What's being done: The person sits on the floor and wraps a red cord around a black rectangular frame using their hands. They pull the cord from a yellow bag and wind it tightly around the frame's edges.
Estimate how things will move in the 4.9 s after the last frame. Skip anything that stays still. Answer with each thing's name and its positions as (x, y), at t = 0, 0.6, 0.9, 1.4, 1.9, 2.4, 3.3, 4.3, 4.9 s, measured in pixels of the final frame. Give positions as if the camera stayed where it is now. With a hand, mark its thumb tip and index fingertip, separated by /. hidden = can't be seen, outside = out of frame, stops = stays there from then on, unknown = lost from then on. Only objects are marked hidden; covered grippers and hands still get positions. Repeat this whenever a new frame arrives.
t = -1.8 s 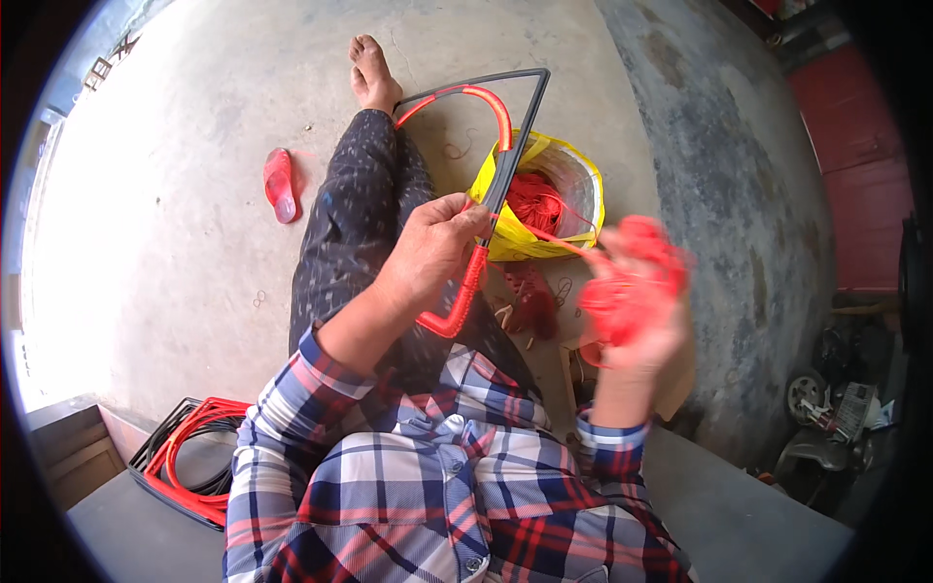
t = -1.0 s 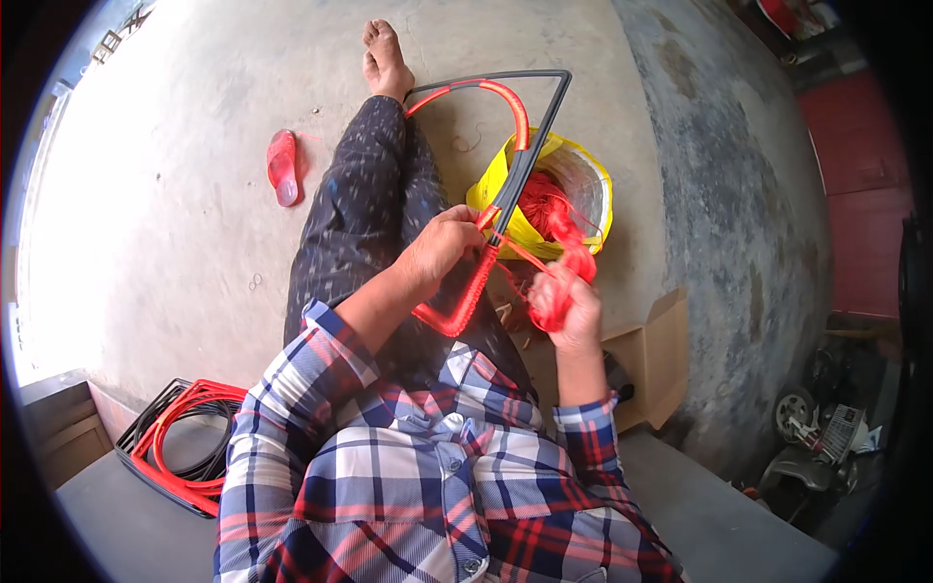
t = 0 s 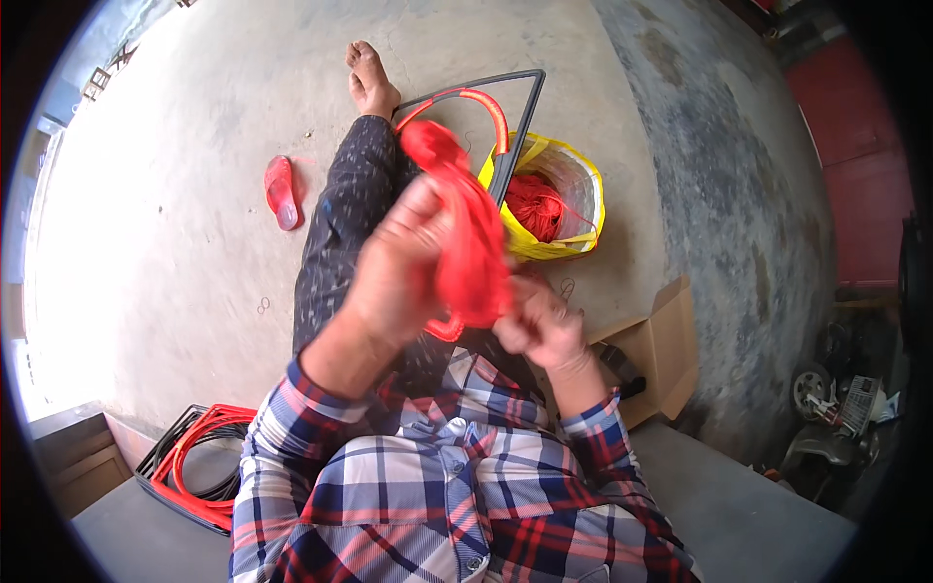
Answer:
black rectangular frame partly wrapped in red: (499, 197) (491, 217) (499, 219) (493, 221) (501, 220) (496, 222) (492, 210) (493, 218) (493, 218)
bundle of red cord: (464, 233) (519, 249) (691, 343) (506, 271) (671, 316) (519, 273) (549, 313) (737, 314) (551, 262)
left hand: (454, 211)/(472, 187) (454, 243)/(452, 226) (485, 249)/(487, 242) (482, 253)/(485, 243) (485, 253)/(487, 245) (484, 253)/(487, 244) (487, 233)/(480, 229) (482, 226)/(478, 235) (469, 227)/(468, 222)
right hand: (559, 292)/(500, 282) (524, 258)/(523, 232) (721, 318)/(713, 298) (506, 255)/(504, 237) (693, 291)/(684, 285) (515, 260)/(520, 253) (547, 318)/(536, 282) (749, 306)/(739, 291) (551, 261)/(542, 260)

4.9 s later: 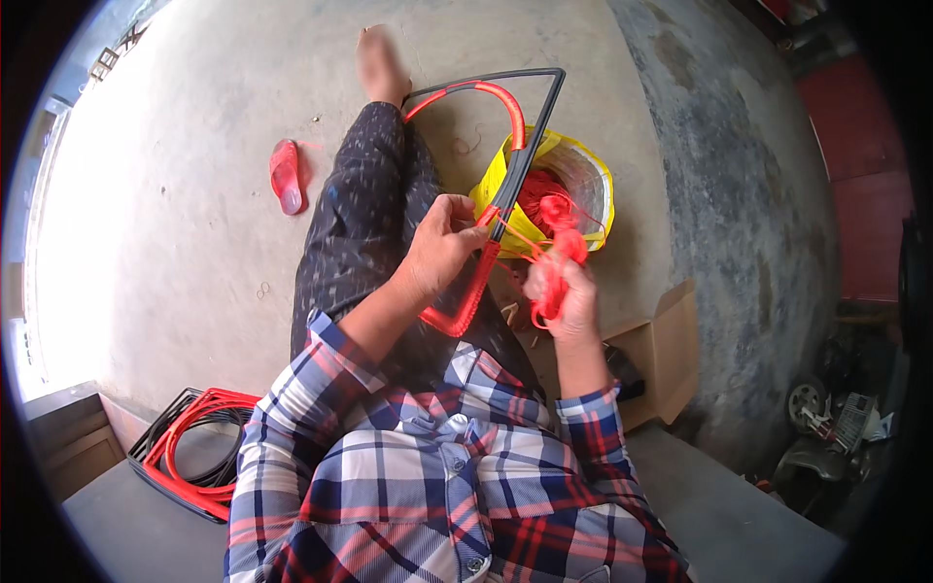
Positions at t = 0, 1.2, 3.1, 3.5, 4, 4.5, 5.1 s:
bundle of red cord: (560, 259) (476, 242) (558, 372) (628, 374) (621, 323) (497, 270) (644, 273)
left hand: (479, 221)/(477, 215) (467, 198)/(482, 178) (490, 238)/(487, 237) (507, 250)/(502, 228) (501, 285)/(530, 231) (466, 245)/(445, 250) (500, 204)/(495, 203)
right hand: (559, 259)/(550, 257) (573, 296)/(510, 286) (559, 369)/(574, 369) (637, 395)/(626, 356) (617, 353)/(624, 292) (491, 275)/(491, 256) (664, 277)/(657, 234)

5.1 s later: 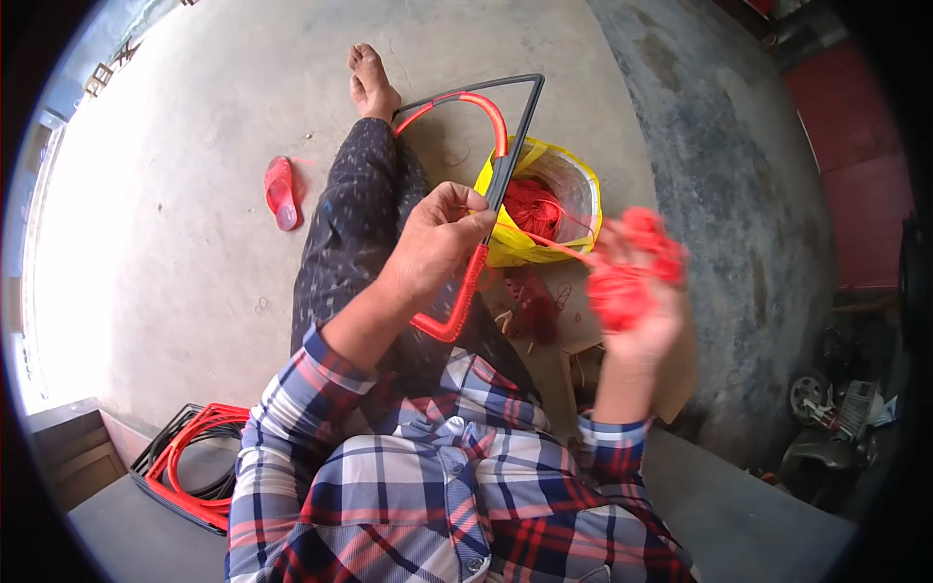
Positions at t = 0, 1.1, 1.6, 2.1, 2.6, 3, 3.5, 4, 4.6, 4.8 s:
bundle of red cord: (633, 274) (648, 297) (618, 350) (512, 313) (393, 244) (429, 273) (641, 306) (534, 293) (564, 320) (598, 352)
left hand: (488, 212)/(484, 212) (476, 245)/(481, 237) (473, 239)/(473, 236) (516, 300)/(529, 282) (436, 257)/(450, 243) (455, 273)/(460, 260) (480, 246)/(484, 238) (481, 250)/(485, 242) (473, 249)/(470, 228) (506, 253)/(499, 231)
right hand: (652, 277)/(643, 235) (645, 294)/(643, 299) (616, 339)/(611, 346) (534, 326)/(497, 282) (491, 263)/(481, 242) (478, 282)/(473, 257) (694, 321)/(676, 299) (538, 261)/(533, 256) (571, 317)/(566, 304) (604, 363)/(588, 333)

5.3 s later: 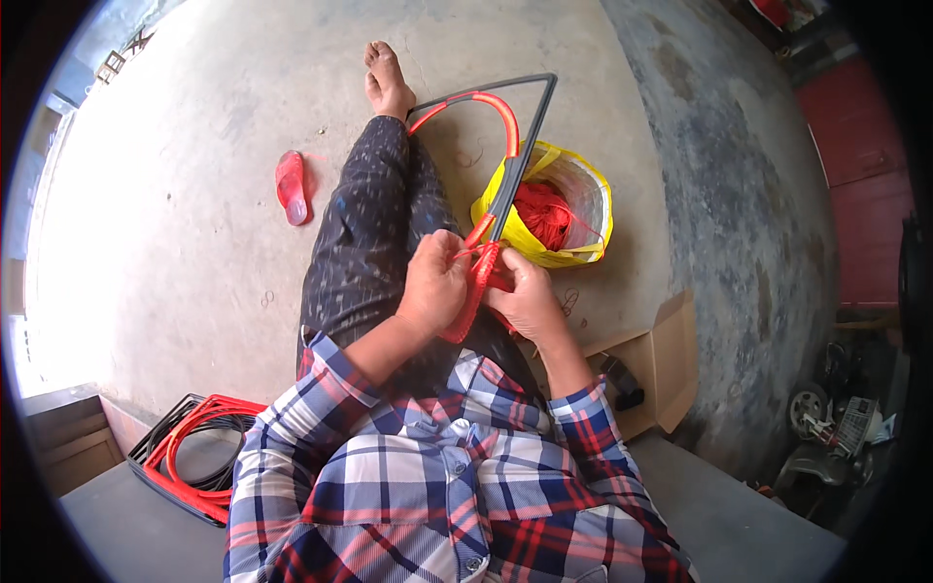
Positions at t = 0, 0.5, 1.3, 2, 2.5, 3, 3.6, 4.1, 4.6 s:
black rectangular frame partly wrapped in red: (500, 216) (499, 212) (505, 217) (508, 213) (502, 213) (503, 220) (504, 212) (502, 221) (478, 239)
bundle of red cord: (499, 284) (623, 270) (556, 301) (534, 267) (412, 234) (415, 272) (536, 240) (623, 284) (543, 306)
left hand: (461, 252)/(458, 247) (487, 224)/(484, 226) (487, 235)/(494, 233) (532, 269)/(543, 249) (451, 269)/(450, 259) (462, 271)/(468, 255) (467, 250)/(474, 227) (495, 246)/(500, 244) (474, 264)/(478, 263)
right hand: (483, 277)/(485, 250) (673, 272)/(664, 235) (550, 279)/(555, 288) (578, 299)/(517, 258) (504, 261)/(501, 249) (482, 292)/(477, 268) (562, 249)/(567, 238) (684, 291)/(657, 272) (548, 277)/(548, 271)

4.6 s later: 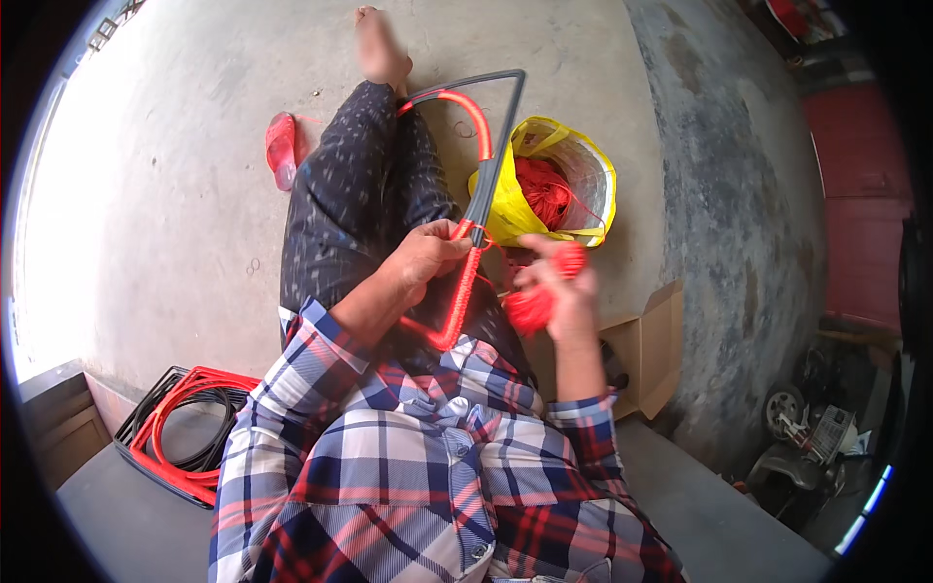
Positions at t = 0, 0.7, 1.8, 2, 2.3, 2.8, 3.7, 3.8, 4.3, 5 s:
black rectangular frame partly wrapped in red: (480, 214) (486, 206) (475, 210) (457, 210) (465, 206) (477, 213) (483, 211) (479, 209) stops
bundle of red cord: (544, 289) (556, 296) (496, 296) (474, 270) (446, 231) (733, 265) (567, 266) (578, 266) (625, 283) (559, 327)
left hand: (474, 240)/(478, 239) (473, 236)/(471, 236) (463, 242)/(446, 250) (438, 241)/(430, 242) (447, 222)/(438, 220) (448, 207)/(449, 191) (472, 236)/(473, 234) (471, 235)/(470, 233) (469, 238)/(468, 233) (467, 224)/(466, 228)
right hand: (551, 260)/(551, 253) (552, 281)/(560, 269) (467, 275)/(462, 243) (494, 259)/(495, 246) (467, 264)/(476, 230) (754, 244)/(745, 243) (549, 252)/(550, 251) (569, 248)/(569, 244) (624, 253)/(623, 243) (555, 310)/(557, 316)

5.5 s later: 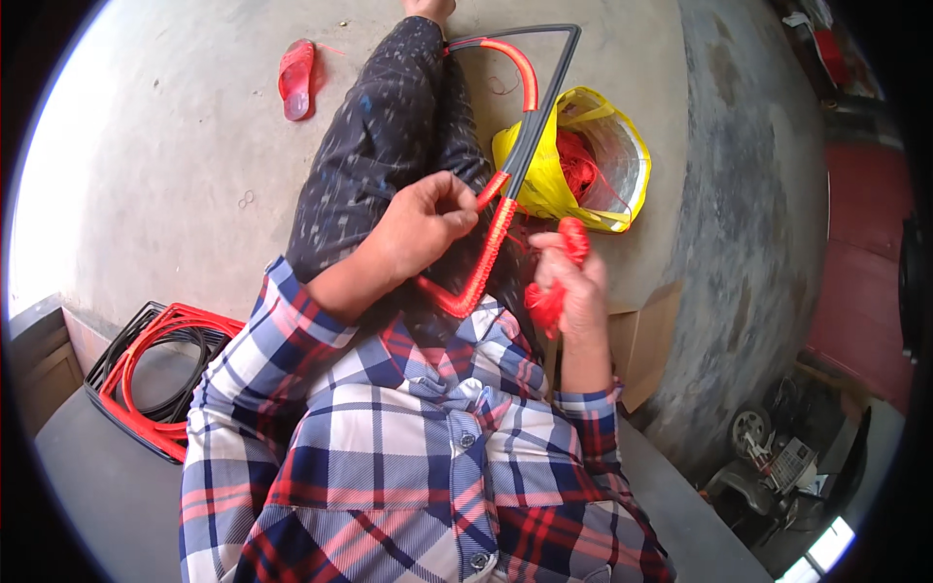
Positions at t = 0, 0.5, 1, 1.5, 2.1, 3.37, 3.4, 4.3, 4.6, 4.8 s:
bundle of red cord: (558, 274) (535, 262) (525, 256) (531, 260) (532, 262) (528, 259) (528, 260) (551, 265) (540, 264) (538, 267)
left hand: (474, 221)/(473, 210) (495, 249)/(481, 240) (495, 247)/(487, 247) (481, 222)/(484, 224) (491, 238)/(497, 242) (496, 242)/(499, 246) (496, 242)/(499, 246) (494, 234)/(495, 243) stops
right hand: (551, 249)/(541, 240) (517, 241)/(511, 243) (509, 238)/(502, 236) (512, 240)/(510, 239) (516, 241)/(518, 243) (509, 245)/(506, 241) (509, 246)/(506, 242) (536, 241)/(529, 239) (521, 240)/(518, 248) (518, 244)/(520, 252)

